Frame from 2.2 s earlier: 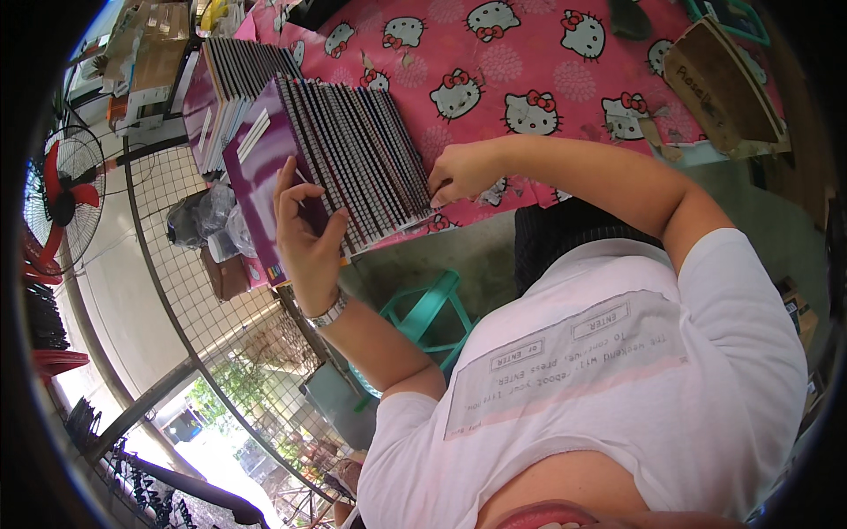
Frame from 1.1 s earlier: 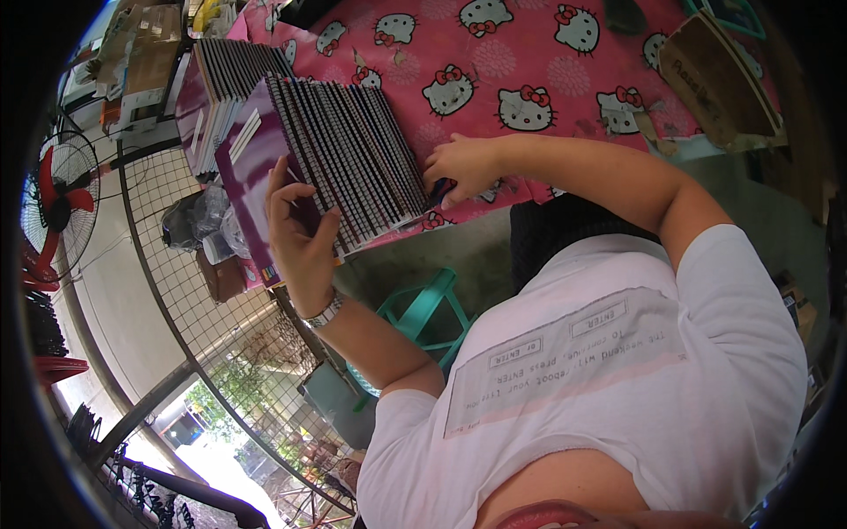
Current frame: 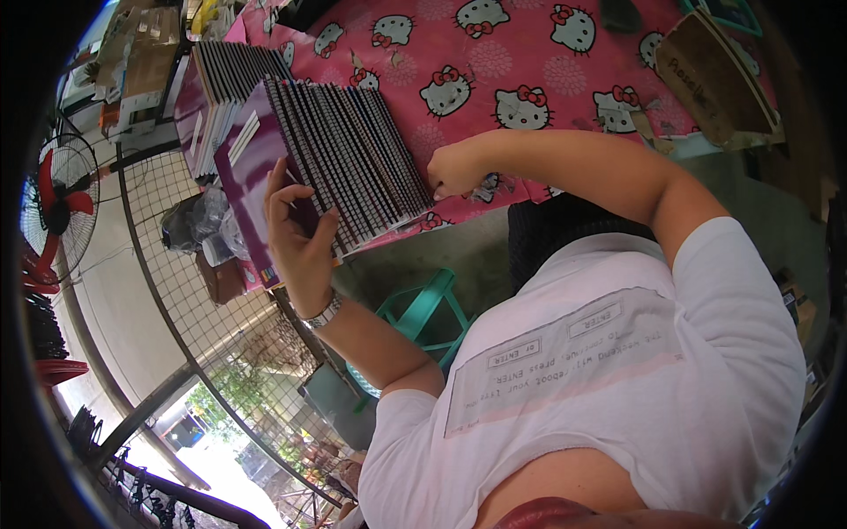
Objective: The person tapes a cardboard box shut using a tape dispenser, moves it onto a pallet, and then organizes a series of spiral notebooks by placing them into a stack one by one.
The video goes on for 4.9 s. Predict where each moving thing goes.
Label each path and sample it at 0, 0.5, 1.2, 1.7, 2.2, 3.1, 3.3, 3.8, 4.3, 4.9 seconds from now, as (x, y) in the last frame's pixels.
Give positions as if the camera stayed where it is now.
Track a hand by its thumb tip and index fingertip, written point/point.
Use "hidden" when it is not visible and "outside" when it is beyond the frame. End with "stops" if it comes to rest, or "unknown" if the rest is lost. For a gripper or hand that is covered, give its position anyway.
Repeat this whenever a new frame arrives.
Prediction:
stack of spiral notebooks with purple cover: (320, 169) (320, 171) (322, 168) (316, 174) (345, 171) (339, 141) (363, 139) (360, 131) (361, 116) (369, 46)
blue-handled cutting pliers: (436, 191) (438, 193) (465, 113) (483, 60) (483, 60) (483, 60) (483, 60) (483, 60) (536, 46) (498, 63)
left hand: (331, 213)/(309, 193) (332, 214)/(309, 193) (250, 319)/(251, 306) (312, 259)/(327, 232) (397, 243)/(395, 221) (333, 223)/(338, 205) (373, 223)/(386, 199) (462, 214)/(446, 202) (390, 179)/(410, 153) (375, 130)/(403, 116)
right hand: (444, 204)/(454, 194) (450, 206)/(444, 191) (443, 203)/(442, 187) (442, 169)/(432, 150) (444, 88)/(430, 88) (450, 113)/(437, 99) (451, 45)/(433, 66) (427, 32)/(438, 25) (526, 59)/(525, 39) (491, 97)/(469, 59)

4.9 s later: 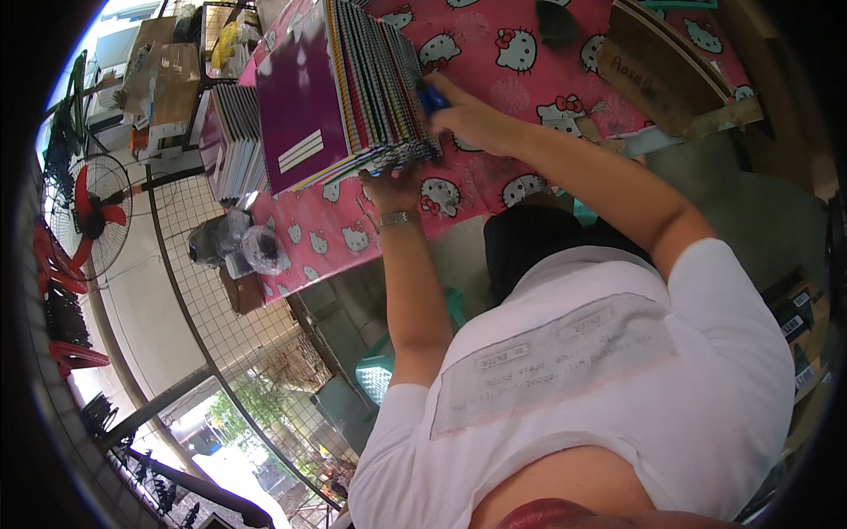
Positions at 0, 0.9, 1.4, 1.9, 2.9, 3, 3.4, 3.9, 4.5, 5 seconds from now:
blue-handled cutting pliers: (430, 99) (369, 136) (382, 130) (385, 134) (391, 135) (391, 134) (394, 135) (397, 141) (405, 132) (409, 130)
left hand: (357, 163)/(385, 149) (363, 161)/(361, 167) (354, 172)/(365, 170) (364, 177)/(363, 174) (382, 168)/(376, 165) (383, 168)/(376, 164) (382, 173)/(375, 168) (386, 171)/(383, 172) (385, 174)/(382, 171) (395, 170)/(391, 166)
right hand: (434, 128)/(419, 97) (389, 104)/(368, 102) (401, 101)/(391, 96) (404, 107)/(399, 104) (410, 110)/(400, 105) (408, 107)/(398, 103) (416, 111)/(411, 108) (417, 119)/(421, 116) (420, 111)/(419, 107) (433, 108)/(430, 107)

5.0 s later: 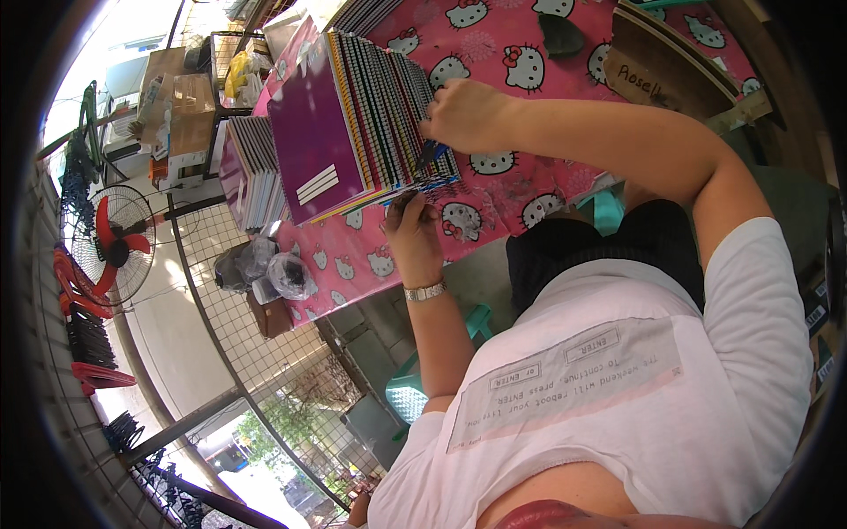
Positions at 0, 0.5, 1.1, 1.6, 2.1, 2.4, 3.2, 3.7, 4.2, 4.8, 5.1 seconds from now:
blue-handled cutting pliers: (427, 156) (429, 158) (439, 158) (440, 161) (442, 162) (443, 163) (454, 153) (457, 157) (455, 161) stops
bunch of black coil clippings: (402, 202) (407, 202) (411, 201) (414, 200) (415, 200) (424, 194) (427, 197) (432, 194) stops
left hand: (417, 194)/(413, 191) (426, 190)/(421, 193) (428, 196)/(427, 193) (435, 195)/(429, 191) (436, 192)/(429, 188) (442, 184)/(437, 185) (444, 187)/(441, 190) (447, 184)/(445, 187) (446, 186)/(441, 184) (447, 188)/(440, 188) (455, 185)/(447, 182)
right hand: (450, 132)/(447, 130) (452, 138)/(448, 135) (456, 138)/(456, 135) (461, 142)/(457, 138) (461, 143)/(458, 139) (454, 143)/(451, 139) (461, 135)/(462, 132) (476, 143)/(473, 138) (473, 148)/(469, 143) (472, 145)/(473, 141) (463, 151)/(462, 145)

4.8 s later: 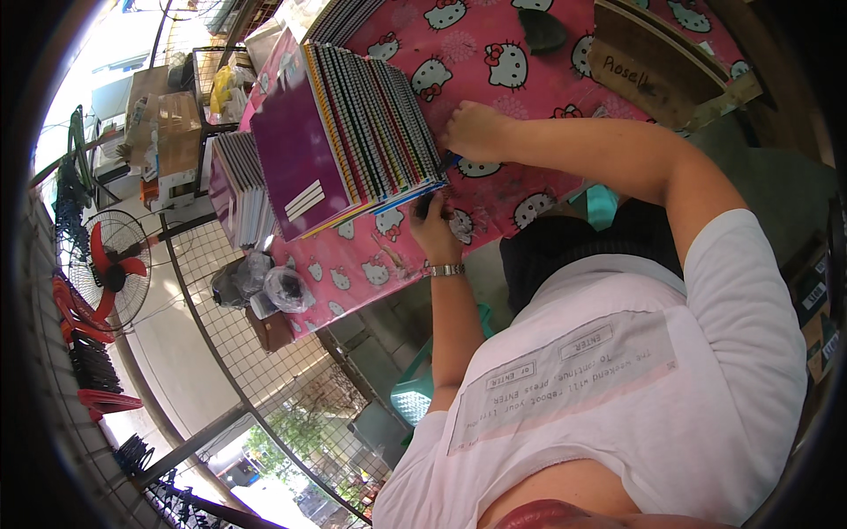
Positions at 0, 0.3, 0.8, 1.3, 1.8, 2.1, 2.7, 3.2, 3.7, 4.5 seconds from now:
blue-handled cutting pliers: (447, 163) (444, 168) (446, 169) (452, 164) (453, 170) (455, 167) (505, 141) (495, 142) (405, 179) (411, 172)
bunch of black coil clippings: (423, 205) (428, 201) (429, 201) (437, 195) (439, 199) (444, 195) (356, 273) (288, 290) stops
left hand: (438, 193)/(430, 192) (445, 188)/(437, 187) (445, 188)/(436, 188) (456, 183)/(446, 184) (453, 189)/(444, 189) (459, 187)/(444, 183) (346, 263)/(348, 265) (301, 296)/(307, 293) (354, 140)/(325, 127) (366, 160)/(350, 133)
right hand: (460, 147)/(461, 143) (451, 154)/(450, 148) (451, 152)/(451, 149) (456, 145)/(451, 141) (460, 152)/(453, 144) (462, 150)/(456, 144) (516, 145)/(495, 126) (502, 148)/(484, 125) (425, 192)/(390, 161) (420, 187)/(406, 164)

